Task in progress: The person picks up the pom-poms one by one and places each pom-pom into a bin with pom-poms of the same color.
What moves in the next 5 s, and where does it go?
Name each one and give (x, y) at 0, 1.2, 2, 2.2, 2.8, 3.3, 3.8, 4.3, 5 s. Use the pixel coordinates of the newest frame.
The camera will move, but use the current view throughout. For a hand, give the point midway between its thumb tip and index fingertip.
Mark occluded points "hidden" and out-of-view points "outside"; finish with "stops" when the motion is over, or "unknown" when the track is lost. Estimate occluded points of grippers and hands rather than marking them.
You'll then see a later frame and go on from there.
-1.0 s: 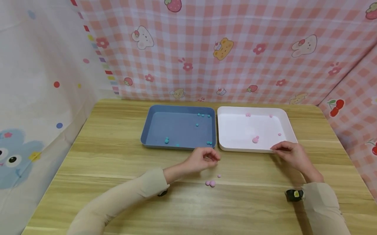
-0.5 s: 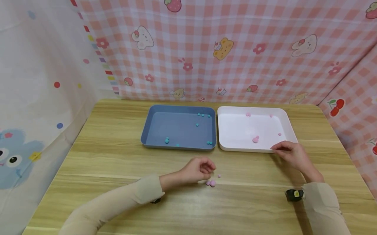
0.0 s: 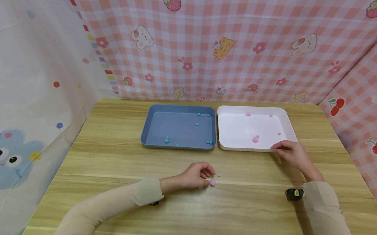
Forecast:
medium pink pom-pom: hidden (209, 177) hidden hidden hidden hidden (259, 147) stops
left hand: (209, 176) (211, 175) (223, 143) (228, 135) (238, 121) (241, 114) (239, 114) (235, 118) (227, 138)

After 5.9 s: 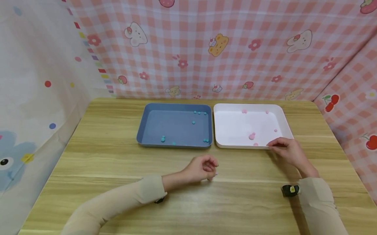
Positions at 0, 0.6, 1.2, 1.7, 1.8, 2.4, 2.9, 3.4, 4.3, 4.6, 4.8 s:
large pink pom-pom: (210, 179) (210, 176) (208, 178) (207, 176) (208, 175) (219, 159) (229, 137) (238, 126) (238, 140) stops
left hand: (214, 168) (212, 173) (210, 175) (209, 174) (210, 173) (221, 155) (230, 136) (238, 125) (239, 120) (234, 123) (230, 128)

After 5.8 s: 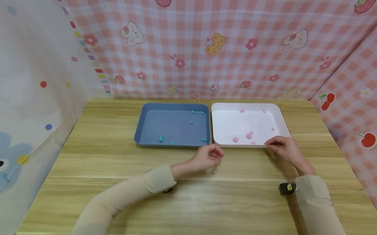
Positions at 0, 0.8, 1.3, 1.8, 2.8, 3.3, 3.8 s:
small pink pom-pom: (214, 172) (214, 173) (214, 173) (215, 174) (232, 135) (236, 127) hidden
left hand: (218, 157) (216, 167) (215, 169) (215, 169) (230, 132) (233, 124) unknown

